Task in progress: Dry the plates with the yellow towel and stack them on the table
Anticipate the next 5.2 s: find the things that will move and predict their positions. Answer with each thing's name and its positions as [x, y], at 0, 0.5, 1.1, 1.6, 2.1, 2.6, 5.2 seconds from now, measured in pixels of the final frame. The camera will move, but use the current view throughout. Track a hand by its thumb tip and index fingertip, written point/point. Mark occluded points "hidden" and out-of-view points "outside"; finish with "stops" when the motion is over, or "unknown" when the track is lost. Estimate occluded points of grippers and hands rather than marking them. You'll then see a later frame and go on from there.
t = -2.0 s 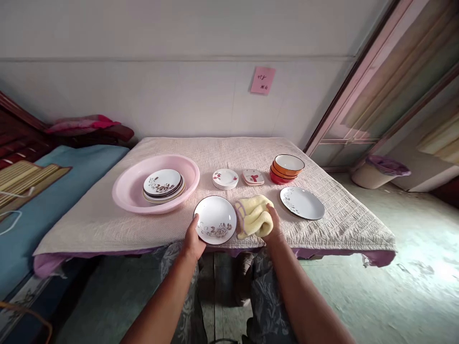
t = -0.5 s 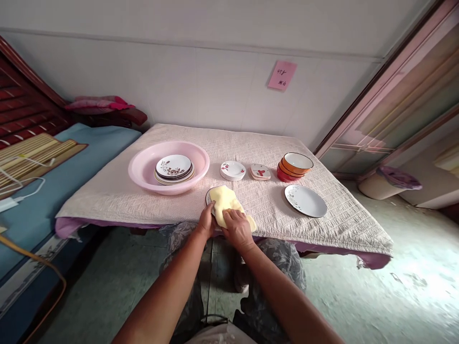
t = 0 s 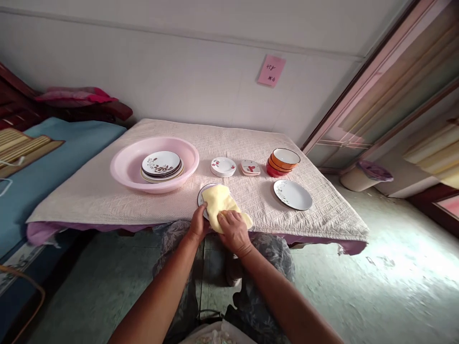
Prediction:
yellow towel: [223, 205] [219, 205] [219, 206] [221, 207] [221, 206] [221, 204] [206, 210]
right hand: [218, 228]/[216, 215] [218, 227]/[214, 215] [216, 228]/[213, 217] [223, 229]/[216, 216] [225, 228]/[218, 216] [225, 226]/[217, 217] [210, 230]/[204, 220]

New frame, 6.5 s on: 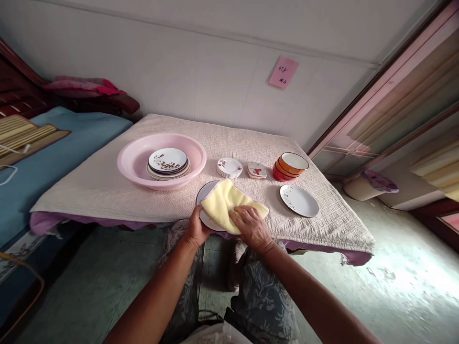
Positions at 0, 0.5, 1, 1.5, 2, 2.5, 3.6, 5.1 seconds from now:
yellow towel: [229, 205] [221, 203] [237, 193] [213, 197] [220, 201] [231, 192] [233, 192] [244, 201]
left hand: [204, 204]/[214, 201] [205, 202]/[213, 198] [214, 209]/[217, 205] [218, 219]/[217, 207] [214, 218]/[213, 207] [218, 224]/[218, 208] [216, 224]/[218, 208] [217, 215]/[215, 209]
right hand: [236, 224]/[229, 213] [229, 226]/[222, 212] [239, 214]/[236, 199] [217, 217]/[210, 202] [228, 225]/[220, 215] [228, 207]/[227, 194] [234, 210]/[229, 194] [240, 199]/[239, 195]

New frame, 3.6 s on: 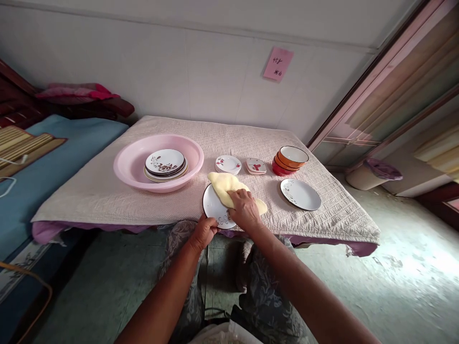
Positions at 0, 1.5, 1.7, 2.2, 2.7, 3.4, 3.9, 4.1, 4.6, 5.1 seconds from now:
white floral plate with dark rim: [221, 205] [220, 203] [223, 190] [239, 173] [250, 177] [239, 174] [244, 176] [242, 168] [248, 177] [249, 171]
yellow towel: [232, 190] [243, 199] [245, 201] [262, 180] [259, 182] [257, 184] [265, 181] [256, 183] [268, 181] [264, 183]
left hand: [217, 224]/[218, 207] [217, 215]/[215, 208] [222, 204]/[218, 198] [236, 183]/[236, 189] [242, 181]/[242, 180] [226, 168]/[227, 167] [234, 169]/[233, 168] [230, 164]/[232, 164] [238, 168]/[237, 166] [236, 168]/[237, 165]
right hand: [234, 208]/[229, 192] [240, 197]/[239, 193] [242, 191]/[239, 190] [258, 176]/[256, 173] unknown

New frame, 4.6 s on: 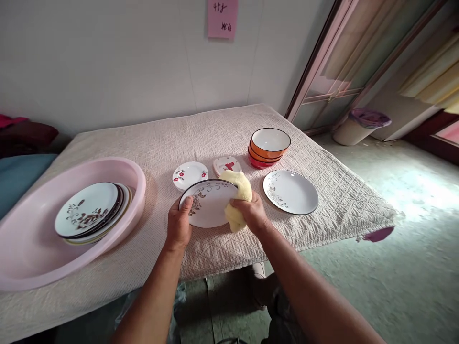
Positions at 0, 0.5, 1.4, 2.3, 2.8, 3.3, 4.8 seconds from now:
white floral plate with dark rim: [209, 203] [208, 193] [204, 202] [200, 196] [205, 208] [205, 196] [195, 196]
yellow towel: [238, 199] [234, 206] [233, 202] [225, 211] [232, 209] [230, 209] [234, 204]
left hand: [189, 196]/[193, 187] [187, 197]/[193, 185] [181, 195]/[187, 186] [166, 193]/[185, 183] [174, 193]/[190, 188] [169, 194]/[187, 183] [167, 194]/[179, 185]
right hand: [233, 202]/[234, 196] [226, 197]/[227, 195] [226, 200]/[230, 196] [220, 201]/[219, 196] [225, 202]/[225, 198] [223, 199]/[223, 197] [228, 197]/[231, 194]

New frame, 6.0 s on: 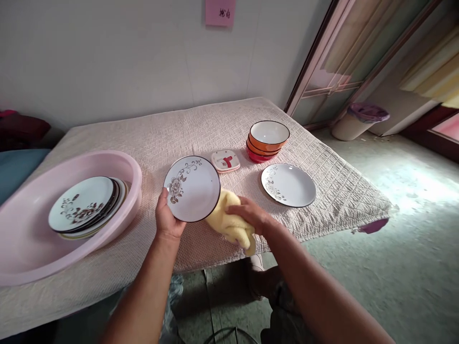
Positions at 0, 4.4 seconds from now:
white floral plate with dark rim: [192, 189] [286, 182]
yellow towel: [231, 219] [216, 199]
left hand: [165, 187]/[175, 179] [181, 198]/[187, 201]
right hand: [228, 206]/[227, 203] [225, 188]/[220, 192]

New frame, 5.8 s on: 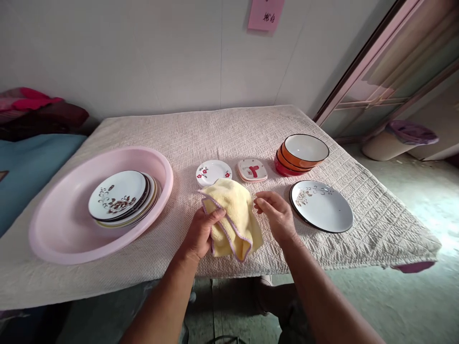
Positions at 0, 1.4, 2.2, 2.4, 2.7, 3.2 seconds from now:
yellow towel: [232, 218] [238, 232] [239, 229] [236, 224] [230, 218] [234, 219]
left hand: [224, 210]/[225, 203] [198, 220]/[192, 215] [197, 212]/[196, 212] [194, 203]/[191, 207] [194, 199]/[193, 203] [195, 213]/[189, 208]
right hand: [257, 201]/[256, 199] [275, 209]/[274, 205] [272, 206]/[268, 207] [270, 194]/[267, 193] [256, 189]/[256, 189] [266, 210]/[271, 201]

